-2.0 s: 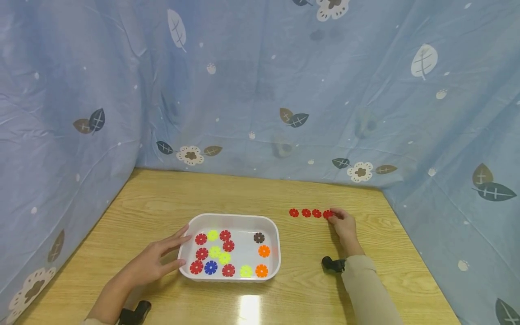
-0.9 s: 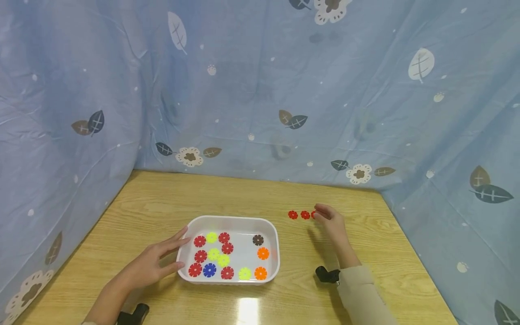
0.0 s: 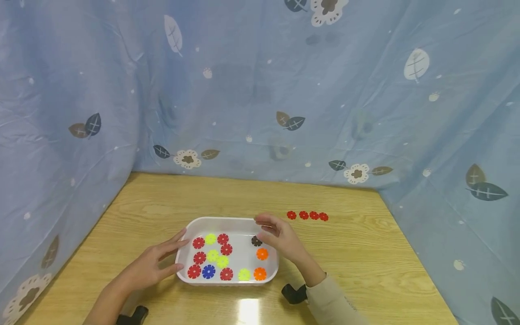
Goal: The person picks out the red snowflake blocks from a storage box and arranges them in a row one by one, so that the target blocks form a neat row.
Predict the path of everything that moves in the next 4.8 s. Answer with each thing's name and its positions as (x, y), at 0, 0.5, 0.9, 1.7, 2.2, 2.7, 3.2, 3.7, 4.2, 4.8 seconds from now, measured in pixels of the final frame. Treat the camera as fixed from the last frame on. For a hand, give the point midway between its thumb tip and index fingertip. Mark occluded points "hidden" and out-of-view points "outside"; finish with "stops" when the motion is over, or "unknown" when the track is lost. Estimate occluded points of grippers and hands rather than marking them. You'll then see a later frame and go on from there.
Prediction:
red snowflake block: (227, 274) (227, 274) (227, 274) (227, 274) (227, 274) (227, 274) (227, 275) (227, 269) (234, 255) (259, 234)
right hand: (257, 227) (232, 245) (225, 261) (227, 277) (226, 278) (225, 279) (225, 280) (226, 273) (235, 256) (261, 234)

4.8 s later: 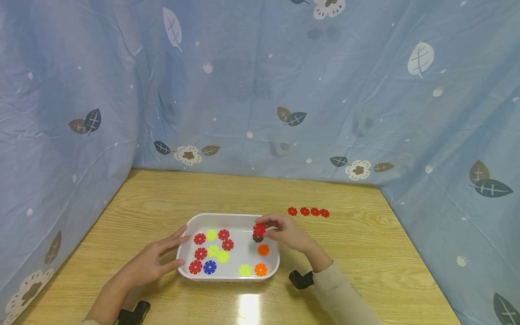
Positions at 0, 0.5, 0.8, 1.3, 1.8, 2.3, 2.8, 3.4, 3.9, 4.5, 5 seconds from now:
red snowflake block: (259, 230) (294, 213) (308, 210) (330, 209) (336, 215) stops
right hand: (261, 230) (295, 213) (312, 210) (334, 208) (339, 215) (338, 214) (341, 213) (326, 212) (295, 214) (255, 230) (227, 232)

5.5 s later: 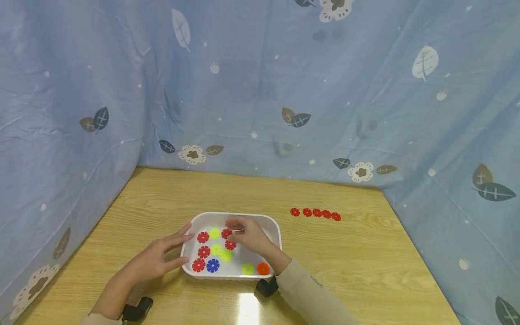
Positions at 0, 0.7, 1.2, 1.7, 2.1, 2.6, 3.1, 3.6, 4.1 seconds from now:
red snowflake block: (231, 245) (231, 245) (230, 244) (230, 243) (231, 239) (233, 232) (250, 223) (274, 213) (299, 211)
right hand: (226, 231) (231, 244) (229, 247) (229, 248) (230, 244) (233, 234) (252, 224) (276, 213) (302, 212)

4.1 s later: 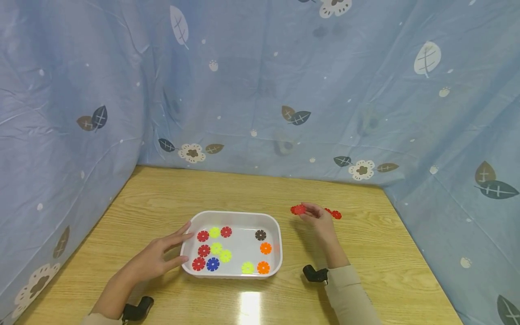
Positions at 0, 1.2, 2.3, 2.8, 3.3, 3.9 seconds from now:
red snowflake block: (299, 209) (297, 220) hidden (296, 222) stops
right hand: (302, 210) (299, 221) (288, 216) (256, 223) (231, 221) (224, 226)

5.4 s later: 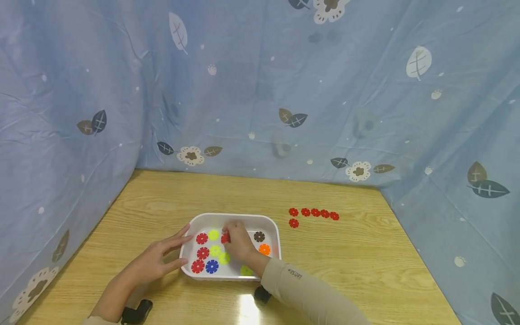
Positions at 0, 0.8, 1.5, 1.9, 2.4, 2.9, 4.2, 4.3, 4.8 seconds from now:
red snowflake block: (225, 238) (222, 237) (223, 232) (230, 232) (260, 220) (295, 217) (305, 222) (304, 222) hidden
right hand: (223, 240) (221, 240) (223, 233) (230, 233) (262, 222) (296, 217) (309, 222) (310, 222) (301, 216)

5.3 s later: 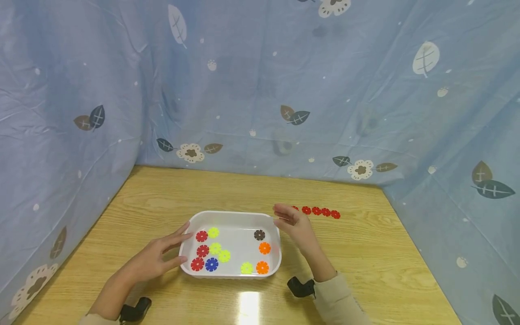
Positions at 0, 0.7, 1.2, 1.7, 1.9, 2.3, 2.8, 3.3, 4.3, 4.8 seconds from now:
red snowflake block: (197, 264) (197, 264) (197, 264) (197, 264) (197, 264) (198, 265) (198, 265) (197, 265) (209, 255) (227, 234)
right hand: (276, 215) (222, 237) (198, 259) (197, 265) (197, 265) (197, 265) (197, 266) (196, 268) (210, 256) (229, 235)

